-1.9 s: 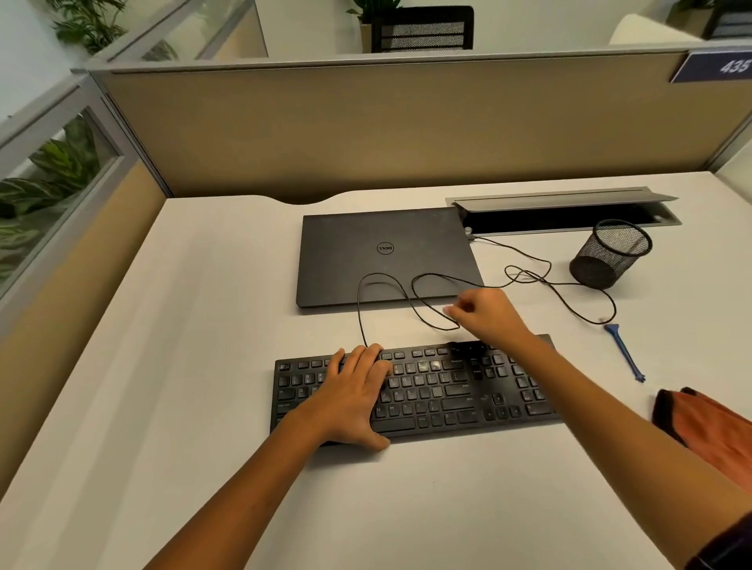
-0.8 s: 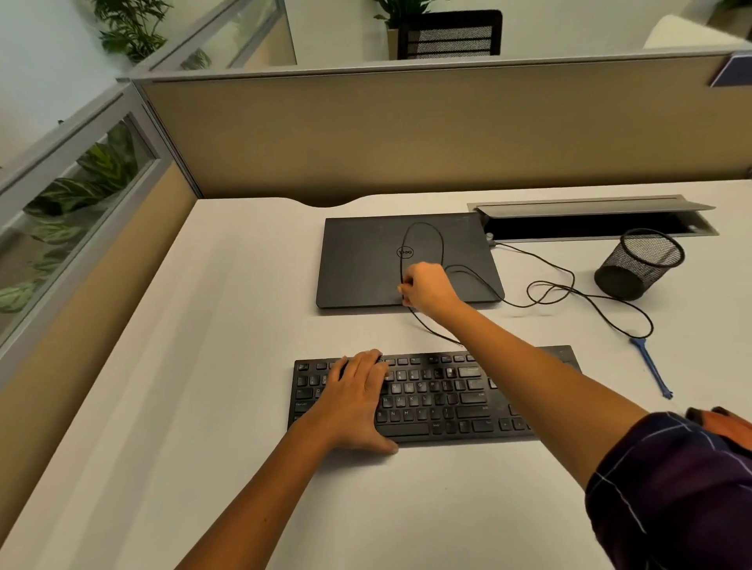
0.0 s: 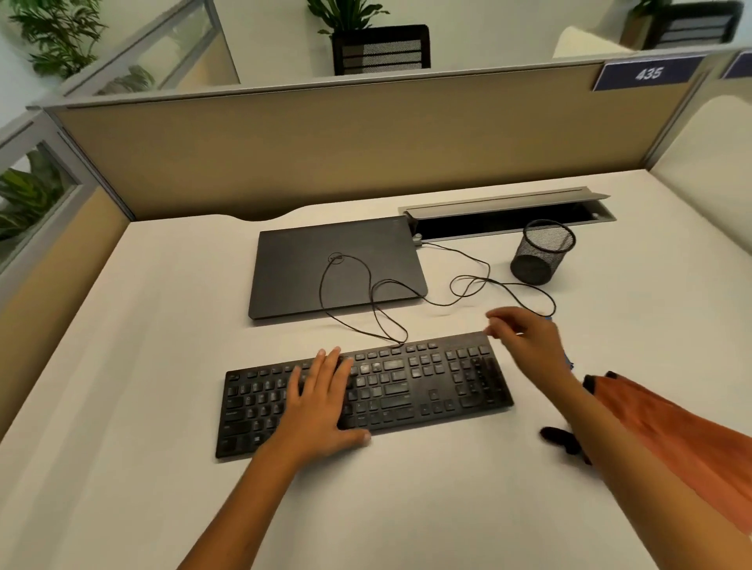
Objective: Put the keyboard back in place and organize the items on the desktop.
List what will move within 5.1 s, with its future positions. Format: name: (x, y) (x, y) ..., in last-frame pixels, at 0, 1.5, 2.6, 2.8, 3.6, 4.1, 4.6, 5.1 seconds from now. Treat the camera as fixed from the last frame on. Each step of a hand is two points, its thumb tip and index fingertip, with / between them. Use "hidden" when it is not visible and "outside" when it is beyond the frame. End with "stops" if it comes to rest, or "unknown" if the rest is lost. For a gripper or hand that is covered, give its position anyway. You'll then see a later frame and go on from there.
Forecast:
orange cloth with black trim: (670, 437) (488, 406) (572, 399) (581, 397) (595, 360) (558, 320) (630, 415) (741, 555)
small blue brush: (569, 361) (569, 361) (571, 332) (599, 316) (608, 325) stops
left hand: (377, 424)/(355, 353) (442, 379)/(444, 384) (509, 370)/(482, 355) (517, 367)/(489, 352) (527, 373)/(499, 358) (460, 458)/(442, 436) (467, 465)/(450, 440) (458, 470)/(447, 449)
right hand: (501, 325)/(494, 319) (496, 356)/(483, 336) (579, 341)/(588, 344) (607, 329)/(613, 330) (562, 349)/(554, 324) (528, 328)/(515, 316) (623, 425)/(590, 417) (749, 547)/(711, 542)

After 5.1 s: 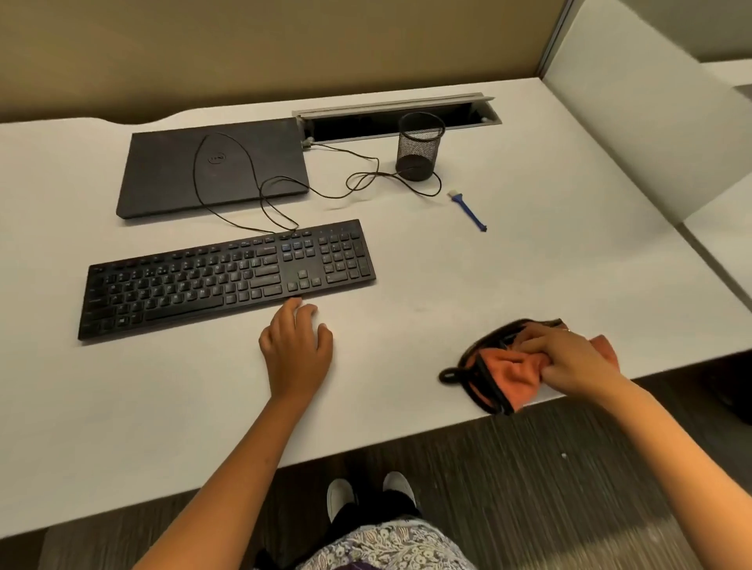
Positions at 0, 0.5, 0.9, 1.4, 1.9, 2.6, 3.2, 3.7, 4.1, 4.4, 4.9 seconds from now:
orange cloth with black trim: (526, 364) (569, 330) (439, 292) (532, 356) (574, 420) (400, 287) (448, 299) (460, 292) (451, 293) (455, 293) (467, 305)
left hand: (317, 331)/(312, 319) (318, 331)/(312, 318) (318, 331)/(313, 318) (317, 331)/(315, 319) (317, 334)/(316, 322) (349, 274)/(383, 288) (414, 271)/(412, 267) (460, 282)/(445, 252) (485, 284)/(457, 268) (487, 278)/(458, 264) (430, 241)/(428, 238)
right hand: (536, 360)/(512, 362) (587, 321)/(565, 314) (446, 301)/(426, 292) (549, 363)/(517, 353) (587, 413)/(540, 403) (407, 260)/(390, 240) (498, 255)/(500, 233) (543, 246)/(540, 222) (508, 261)/(497, 236) (500, 236)/(493, 241) (464, 200)/(467, 199)

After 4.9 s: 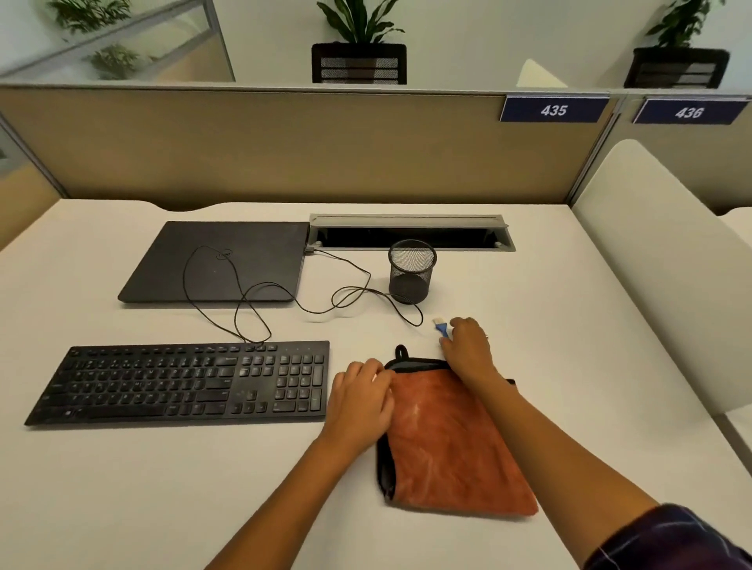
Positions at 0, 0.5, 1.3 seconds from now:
small blue brush: (445, 333) (458, 298) (410, 260)
left hand: (384, 386)/(388, 378) (391, 274)/(382, 243) (423, 273)/(396, 214)
right hand: (445, 336)/(450, 334) (455, 299)/(454, 300) (412, 247)/(404, 248)

